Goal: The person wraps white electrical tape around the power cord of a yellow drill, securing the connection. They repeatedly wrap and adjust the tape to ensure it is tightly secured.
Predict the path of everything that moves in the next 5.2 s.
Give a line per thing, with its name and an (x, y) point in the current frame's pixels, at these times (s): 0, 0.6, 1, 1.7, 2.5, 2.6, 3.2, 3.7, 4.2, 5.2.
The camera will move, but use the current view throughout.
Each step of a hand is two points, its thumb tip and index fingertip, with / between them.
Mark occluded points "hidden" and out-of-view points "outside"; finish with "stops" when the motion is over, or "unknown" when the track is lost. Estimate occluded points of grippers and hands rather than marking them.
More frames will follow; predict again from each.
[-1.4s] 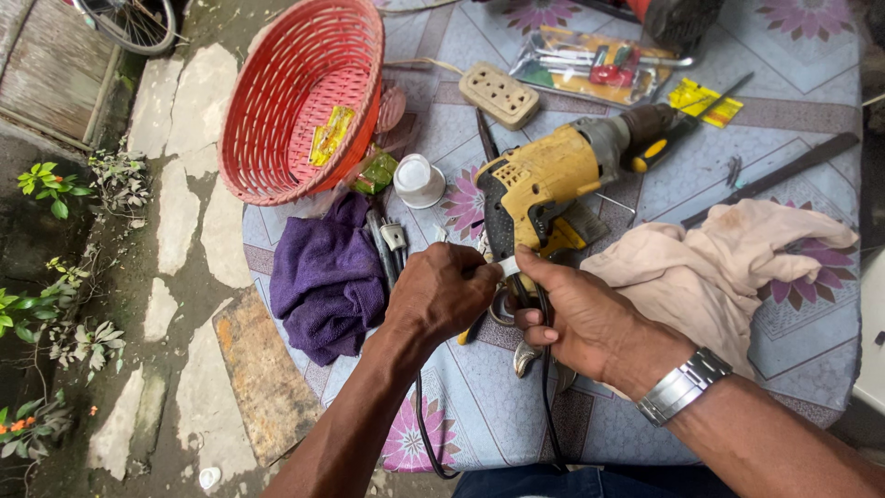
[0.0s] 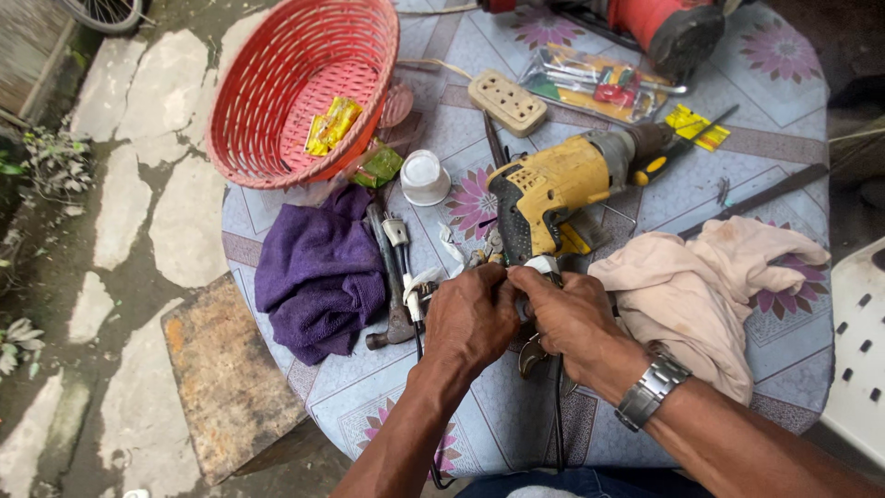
yellow corded drill: (556, 183) (555, 177) (567, 165) (562, 169) (566, 170) (561, 169) (572, 177) (566, 181) (561, 186) (543, 163)
white tape strip: (541, 264) (500, 277) (494, 262) (494, 268) (525, 254) (523, 255) (531, 271) (506, 286) (516, 275) hidden
black electrical tape roll: (517, 308) (517, 308) (517, 308) (517, 308) (517, 308) (517, 308) (517, 308) (516, 325) (516, 318) (538, 217)
left hand: (511, 281)/(508, 286) (474, 331)/(481, 368) (510, 302)/(521, 336) (538, 308)/(534, 324) (509, 246)/(504, 283) (507, 252)/(500, 286) (508, 349)/(509, 333) (518, 355)/(517, 346) (510, 322)/(513, 326) (516, 230)/(533, 226)
right hand: (517, 273)/(527, 294) (585, 229)/(528, 269) (558, 246)/(528, 263) (539, 268)/(518, 277) (537, 273)/(511, 277) (537, 275)/(514, 279) (604, 240)/(572, 254) (554, 252)/(528, 261) (549, 271)/(523, 287) (555, 246)/(539, 189)

